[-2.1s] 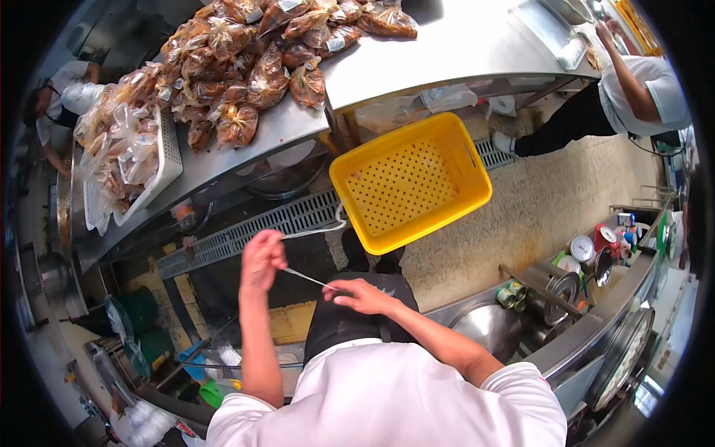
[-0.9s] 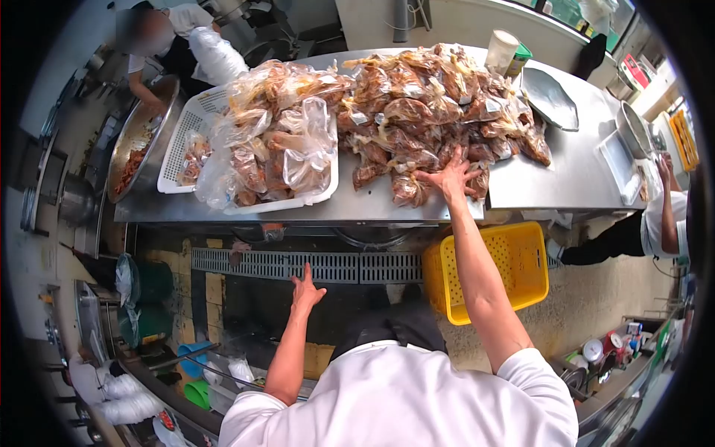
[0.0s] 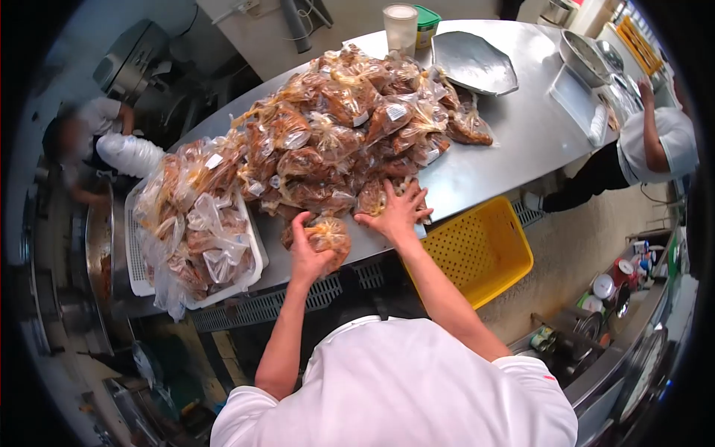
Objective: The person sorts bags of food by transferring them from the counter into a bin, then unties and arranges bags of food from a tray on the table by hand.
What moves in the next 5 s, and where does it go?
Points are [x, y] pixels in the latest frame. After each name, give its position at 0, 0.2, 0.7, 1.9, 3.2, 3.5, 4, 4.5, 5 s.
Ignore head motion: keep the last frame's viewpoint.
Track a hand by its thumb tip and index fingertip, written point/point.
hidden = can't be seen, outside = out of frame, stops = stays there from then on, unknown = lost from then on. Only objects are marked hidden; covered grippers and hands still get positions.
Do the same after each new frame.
clear bag of brown meat: [325, 237] [334, 228] [320, 161] [484, 242] hidden hidden hidden hidden hidden
clear bag of brown meat: [378, 199] [383, 204] [429, 243] [507, 248] hidden hidden hidden hidden hidden
bunch of bagged brown meat: hidden hidden hidden hidden [365, 149] [316, 171] [417, 201] hidden hidden
clear bag of brown meat: hidden hidden hidden hidden [363, 78] [360, 91] [520, 229] hidden hidden
clear bag of brown meat pieces: hidden hidden hidden hidden hidden hidden [381, 131] [381, 131] [397, 153]
left hand: [334, 249]/[311, 216] [336, 241]/[329, 217] [309, 173]/[313, 160] [485, 231]/[486, 199] [351, 151]/[355, 147] [290, 150]/[301, 128] [411, 179]/[427, 164] [389, 185]/[394, 160] [354, 131]/[355, 109]
right hand: [361, 216]/[389, 182] [382, 213]/[392, 192] [440, 238]/[429, 220] [522, 272]/[510, 266] [375, 82]/[367, 62] [360, 94]/[363, 81] [530, 225]/[530, 213] [451, 216]/[463, 197] [394, 186]/[402, 159]

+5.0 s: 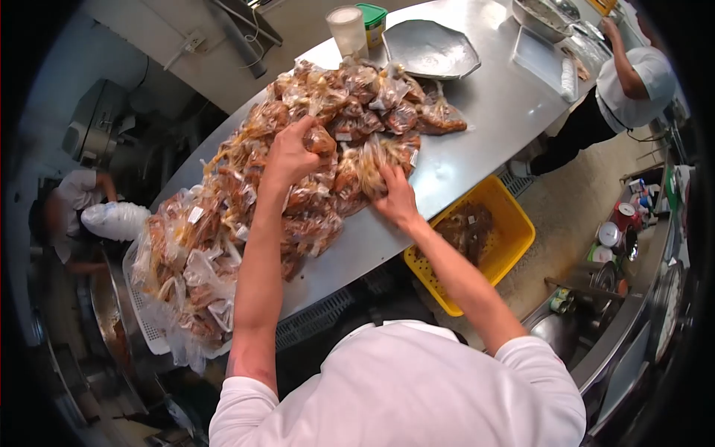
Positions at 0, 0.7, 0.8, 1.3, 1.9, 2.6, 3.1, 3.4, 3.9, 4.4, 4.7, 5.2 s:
bunch of bagged brown meat: [318, 142] [370, 173] [363, 185] [450, 250] hidden hidden hidden hidden hidden hidden hidden hidden
clear bag of brown meat pieces: [371, 168] [484, 251] [486, 254] [506, 257] hidden hidden hidden hidden hidden hidden hidden hidden
bunch of bagged brown meat: hidden hidden hidden hidden [286, 232] [302, 243] [291, 264] [295, 256] [427, 264] hidden hidden hidden
clear bag of brown meat: hidden hidden hidden hidden hidden [334, 240] [347, 249] [354, 238] [485, 246] hidden hidden hidden
labeled bag of brown meat: hidden hidden hidden hidden hidden [278, 212] [278, 212] [278, 212] [278, 212] [278, 212] [303, 241] [277, 229]
clear bag of brown meat: hidden hidden hidden [348, 197] [348, 197] [348, 197] [348, 197] [348, 197] [348, 197] [348, 197] [323, 186] [383, 212]
left hand: [322, 156]/[318, 133] [384, 172]/[380, 147] [373, 188]/[371, 163] [463, 241]/[469, 222] [280, 204]/[274, 176] [305, 256]/[303, 244] [273, 273]/[272, 248] [269, 262]/[282, 229] [417, 263]/[429, 236] [304, 233]/[303, 203] [306, 241]/[306, 228] [266, 242]/[264, 231]
right hand: [377, 197]/[379, 168] [476, 269]/[492, 246] [480, 272]/[495, 248] [500, 267]/[516, 251] [295, 247]/[293, 211] [335, 220]/[304, 197] [364, 269]/[343, 242] [360, 250]/[358, 233] [485, 254]/[480, 245] [346, 231]/[329, 201] [342, 203]/[315, 184] [389, 224]/[391, 201]

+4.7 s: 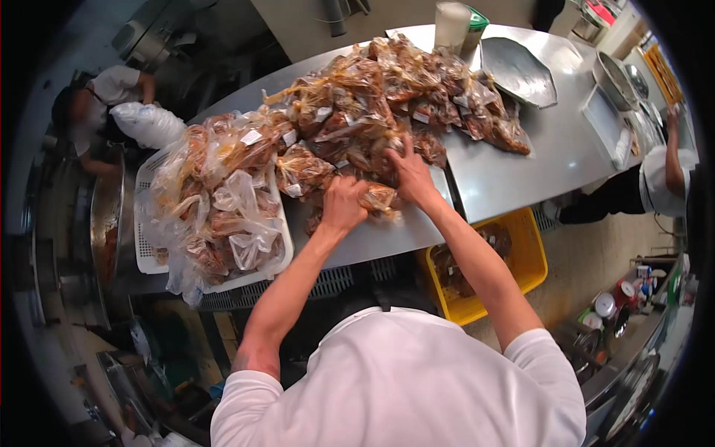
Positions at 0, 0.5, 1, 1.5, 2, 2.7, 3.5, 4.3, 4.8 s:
labeled bag of brown meat: [371, 198] [343, 178] [517, 262] hidden hidden hidden hidden hidden hidden
clear bag of brown meat: [385, 156] [435, 201] [522, 280] hidden hidden hidden hidden hidden hidden
clear bag of brown meat: [302, 172] [302, 172] [302, 172] [307, 171] [300, 190] [420, 207] hidden hidden hidden
clear bag of brown meat: hidden hidden [369, 152] [369, 152] [359, 168] [511, 269] hidden hidden hidden
small clear bag of meat: hidden hidden [344, 214] [344, 214] [344, 214] [336, 218] [330, 221] [331, 235] [219, 220]
knotted bag of brown meat: hidden hidden hidden hidden hidden hidden hidden [392, 139] [408, 153]
left hand: [358, 201]/[364, 188] [317, 189]/[317, 177] [494, 272]/[499, 247] [341, 205]/[331, 178] [309, 216]/[289, 207] [398, 210]/[419, 181] [334, 245]/[326, 213] [312, 224]/[315, 206] [224, 230]/[219, 216]
right hand: [402, 178]/[384, 151] [444, 213]/[452, 193] [529, 286]/[537, 277] [401, 221]/[403, 188] [367, 177]/[369, 165] [523, 282]/[517, 269] [388, 205]/[388, 176] [401, 160]/[395, 145] [413, 160]/[413, 151]

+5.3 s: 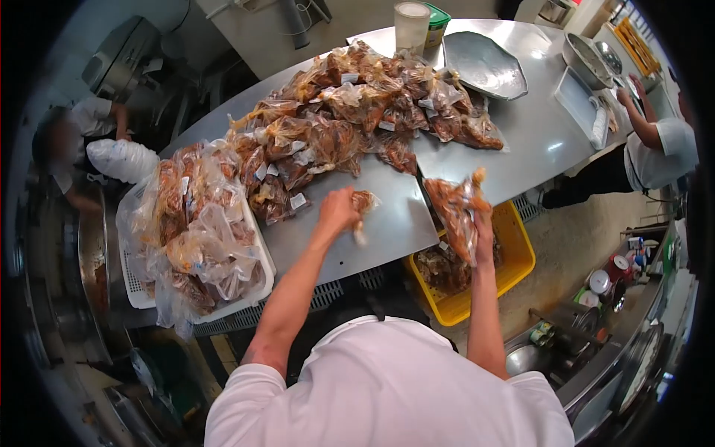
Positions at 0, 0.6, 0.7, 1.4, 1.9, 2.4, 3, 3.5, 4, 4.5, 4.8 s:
knotted bag of brown meat: [458, 210] [502, 277] [509, 283] [521, 305] hidden hidden hidden hidden hidden hidden hidden
bunch of bagged brown meat: [360, 207] [357, 168] [353, 167] [424, 232] hidden hidden hidden hidden hidden hidden hidden
bunch of bagged brown meat: hidden hidden hidden hidden hidden [361, 125] [352, 177] [366, 198] [409, 209] hidden hidden
bunch of bagged brown meat: hidden hidden hidden hidden hidden [404, 111] [435, 153] [490, 202] [518, 257] hidden hidden
left hand: [360, 219]/[354, 204] [360, 159]/[354, 141] [351, 161]/[350, 139] [440, 241]/[443, 209] [425, 151]/[420, 119] [356, 143]/[348, 141] [338, 186]/[340, 165] [350, 184]/[376, 165] [400, 193]/[429, 187] [458, 256]/[468, 236] [412, 209]/[405, 174]
right hand: [476, 212]/[472, 198] [515, 286]/[508, 270] [525, 295]/[515, 280] [536, 317]/[529, 300] [503, 258]/[517, 248] [394, 118]/[382, 93] [449, 169]/[453, 154] [504, 216]/[504, 197] [534, 254]/[529, 236] [478, 289]/[481, 282] [454, 147]/[476, 132]

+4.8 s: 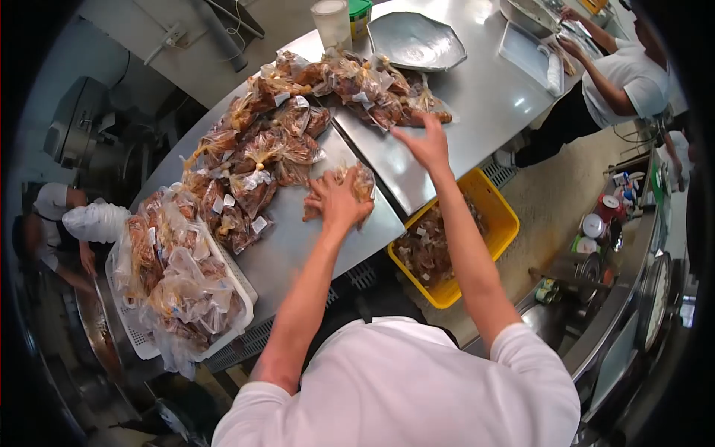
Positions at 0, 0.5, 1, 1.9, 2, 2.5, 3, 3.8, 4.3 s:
labeled bag of brown meat pieces: [341, 190] [334, 211] [344, 227] [314, 124] [314, 138] [484, 219] hidden hidden hidden
tapered bag of brown meat: [428, 110] [409, 140] [373, 142] [425, 170] [441, 170] [503, 234] hidden hidden hidden
bunch of bagged brown meat: hidden hidden hidden [382, 108] [382, 108] [382, 108] [369, 107] [333, 106] [363, 159]
small bag of brown meat: hidden hidden hidden hidden hidden hidden hidden [402, 140] [470, 218]
left hand: [367, 206]/[352, 173] [333, 226]/[325, 206] [342, 241]/[335, 223] [290, 126]/[307, 101] [284, 132]/[302, 103] [473, 238]/[481, 198] [387, 137]/[386, 105] [326, 92]/[320, 82] [334, 157]/[333, 155]
right hand: [393, 134]/[415, 112] [405, 145]/[408, 144] [373, 120]/[379, 95] [432, 162]/[436, 156] [445, 167]/[444, 154] [504, 233]/[512, 225] [422, 138]/[434, 126] [403, 160]/[412, 152] [470, 240]/[468, 227]

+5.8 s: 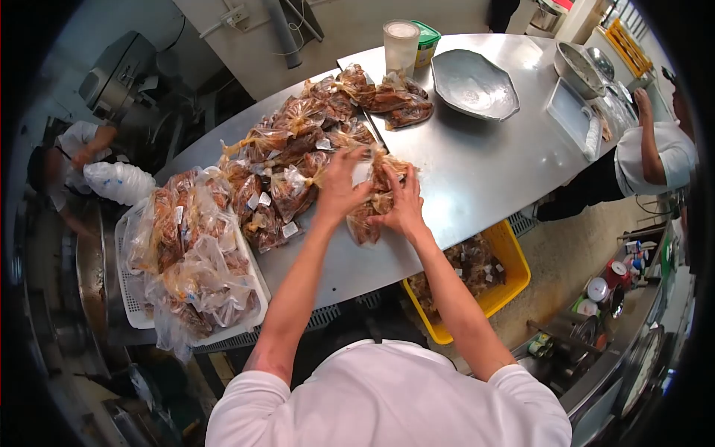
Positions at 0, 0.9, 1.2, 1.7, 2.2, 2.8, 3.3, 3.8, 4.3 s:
bunch of bagged brown meat: [388, 179] [453, 200] [486, 250] [518, 306] hidden hidden hidden hidden hidden
bunch of bagged brown meat: [364, 220] [384, 211] [384, 219] [470, 272] hidden hidden hidden hidden hidden
round bag of brown meat: hidden [333, 182] [333, 182] [333, 182] [329, 181] [364, 191] [343, 130] [374, 168] [520, 288]
bunch of bagged brown meat: hidden hidden hidden hidden hidden [307, 116] [288, 151] [306, 175] [458, 244]
left hand: [379, 188]/[372, 149] [378, 217]/[370, 193] [377, 223]/[384, 210] [458, 286]/[477, 250] [368, 197]/[349, 166] [310, 124]/[306, 106] [277, 159]/[274, 137] [313, 163]/[300, 145] [456, 258]/[461, 225]
right hand: [375, 221]/[388, 167] [462, 221]/[453, 198] [489, 273]/[485, 246] [514, 327]/[521, 313] [475, 309]/[483, 299] [366, 215]/[366, 193] [345, 136]/[352, 113] [373, 168]/[390, 158] [523, 300]/[538, 279]

